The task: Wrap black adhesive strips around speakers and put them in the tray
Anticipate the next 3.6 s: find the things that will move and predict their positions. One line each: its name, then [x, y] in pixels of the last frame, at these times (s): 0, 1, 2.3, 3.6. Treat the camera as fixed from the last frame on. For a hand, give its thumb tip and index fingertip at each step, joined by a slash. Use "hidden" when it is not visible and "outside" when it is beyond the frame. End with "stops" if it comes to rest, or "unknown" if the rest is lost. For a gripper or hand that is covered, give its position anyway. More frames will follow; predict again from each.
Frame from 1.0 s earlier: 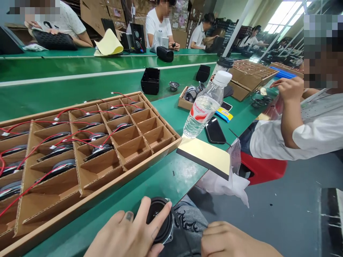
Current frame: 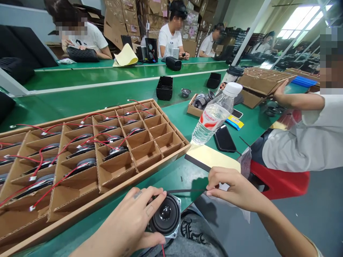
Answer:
black adhesive strip: [185, 191] [187, 217] [179, 192] [178, 197]
left hand: [154, 237]/[166, 193] [155, 235]/[174, 197] [161, 249]/[167, 197] [172, 235]/[167, 199]
right hand: [207, 193]/[211, 194] [202, 230]/[209, 239] [191, 185]/[189, 190] [192, 193]/[188, 198]

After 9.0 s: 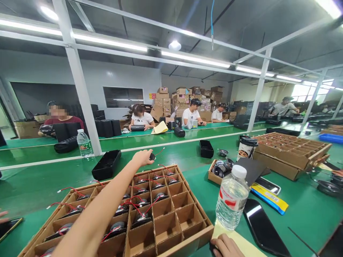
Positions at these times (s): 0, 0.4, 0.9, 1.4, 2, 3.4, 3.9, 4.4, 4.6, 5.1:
round black speaker with red wire: [152, 156] [154, 163] [159, 175] stops
round black speaker with red wire: [141, 221] [141, 221] [141, 221] [141, 221] hidden hidden outside outside outside outside
left hand: [155, 162]/[153, 154] [166, 157]/[163, 154] unknown

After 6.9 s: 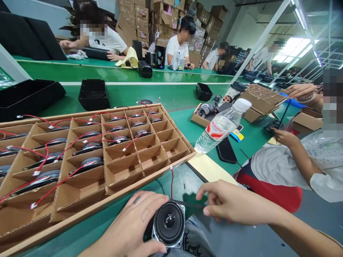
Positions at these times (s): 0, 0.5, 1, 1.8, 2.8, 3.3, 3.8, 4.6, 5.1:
round black speaker with red wire: [169, 223] [170, 222] [171, 222] [171, 223] [175, 223] [174, 228] [172, 224] [173, 226] [174, 222]
black adhesive strip: [189, 204] [205, 202] [210, 197] [213, 213] [191, 221] [223, 228] [209, 208] [202, 237] [200, 233]
left hand: [163, 247]/[169, 201] [163, 239]/[168, 204] [173, 246]/[172, 202] [159, 239]/[176, 200] [166, 235]/[184, 205] [153, 231]/[179, 209] [161, 250]/[172, 200] [164, 254]/[181, 204] [161, 241]/[187, 205]
right hand: [205, 211]/[199, 205] [253, 207]/[247, 208] [277, 193]/[268, 192] [257, 225]/[256, 231] unknown

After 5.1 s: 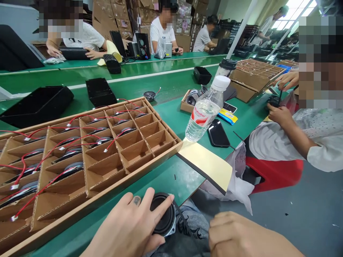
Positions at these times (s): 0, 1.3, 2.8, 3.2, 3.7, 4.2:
round black speaker with red wire: [162, 214] [154, 211] [155, 209] stops
black adhesive strip: [185, 222] [166, 182] [175, 194] [177, 203] [175, 212] [171, 201]
left hand: [151, 233]/[174, 196] [143, 249]/[144, 196] [151, 233]/[156, 190] [151, 233]/[159, 189] [158, 230]/[167, 193] [159, 225]/[160, 181]
right hand: outside [189, 166]/[188, 170] [198, 198]/[196, 204] [197, 213]/[194, 221] [190, 224]/[186, 232] [183, 204]/[178, 208]

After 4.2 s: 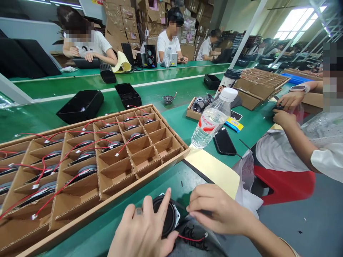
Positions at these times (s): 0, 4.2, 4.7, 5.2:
round black speaker with red wire: [165, 216] hidden [54, 110] [54, 110]
yellow backing sheet with black strips: [214, 172] [214, 172] [214, 172] [205, 164]
right hand: [193, 211]/[189, 215] [189, 165]/[183, 164] [189, 167]/[184, 164] [224, 175]/[214, 169]

